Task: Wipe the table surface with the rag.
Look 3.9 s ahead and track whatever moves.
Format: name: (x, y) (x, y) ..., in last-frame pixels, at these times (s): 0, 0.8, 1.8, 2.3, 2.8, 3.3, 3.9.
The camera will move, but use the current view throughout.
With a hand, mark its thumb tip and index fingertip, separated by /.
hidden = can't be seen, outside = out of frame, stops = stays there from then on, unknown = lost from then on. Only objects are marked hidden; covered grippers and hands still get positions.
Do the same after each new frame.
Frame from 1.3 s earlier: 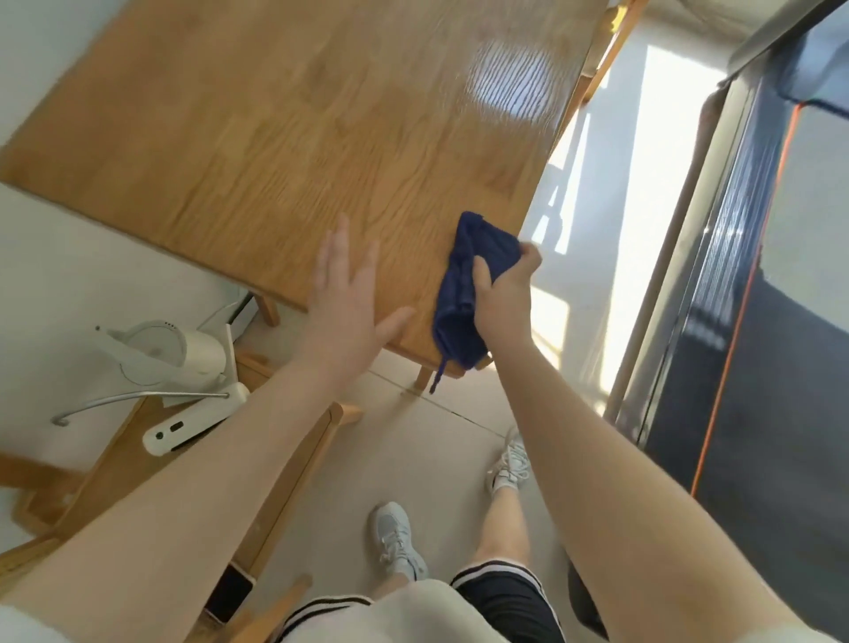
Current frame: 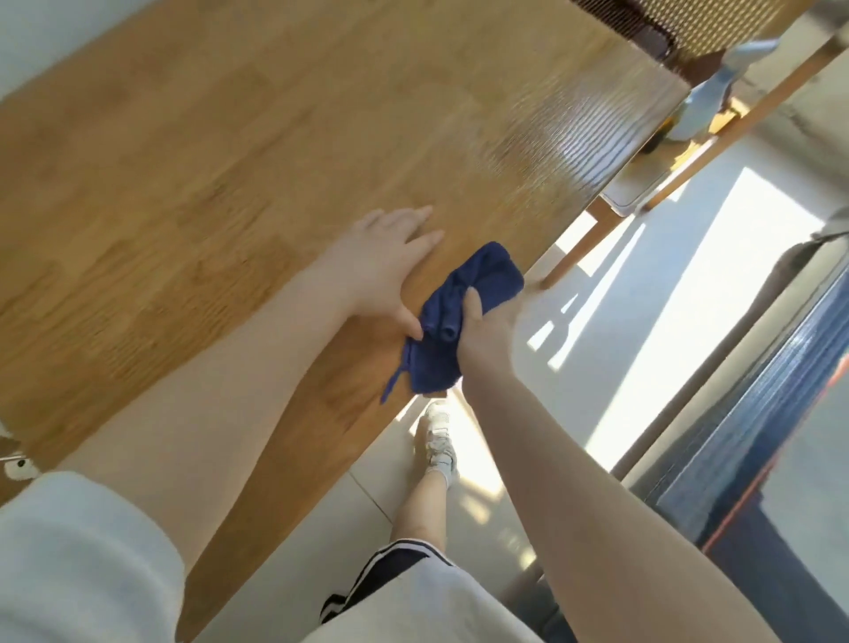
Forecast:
blue rag: (458, 316) (593, 173) (620, 129) (633, 104) (601, 75) (571, 56) (554, 40)
left hand: (427, 332)/(445, 220) (489, 250)/(543, 135) (605, 151)/(584, 97) (611, 109)/(551, 23) (608, 102)/(550, 19) (603, 108)/(522, 31) (615, 60)/(522, 37)
right hand: (469, 295)/(493, 283) (614, 134)/(615, 155) (653, 100)/(660, 118) (618, 62)/(622, 71) (584, 46)/(575, 30) (558, 30)/(549, 3) (539, 15)/outside

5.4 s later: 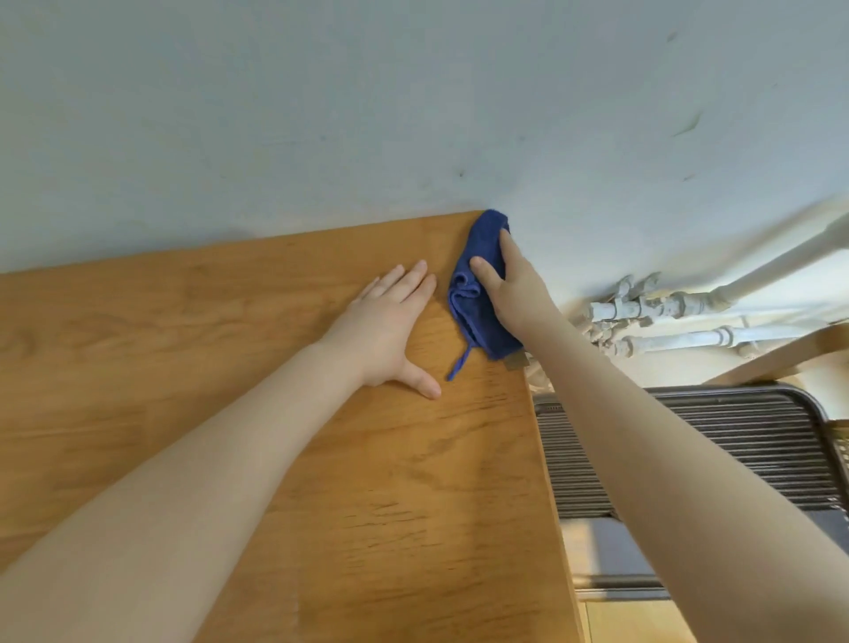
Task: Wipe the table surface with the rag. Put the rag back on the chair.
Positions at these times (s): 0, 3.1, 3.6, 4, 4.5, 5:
blue rag: (482, 288) hidden outside outside outside outside

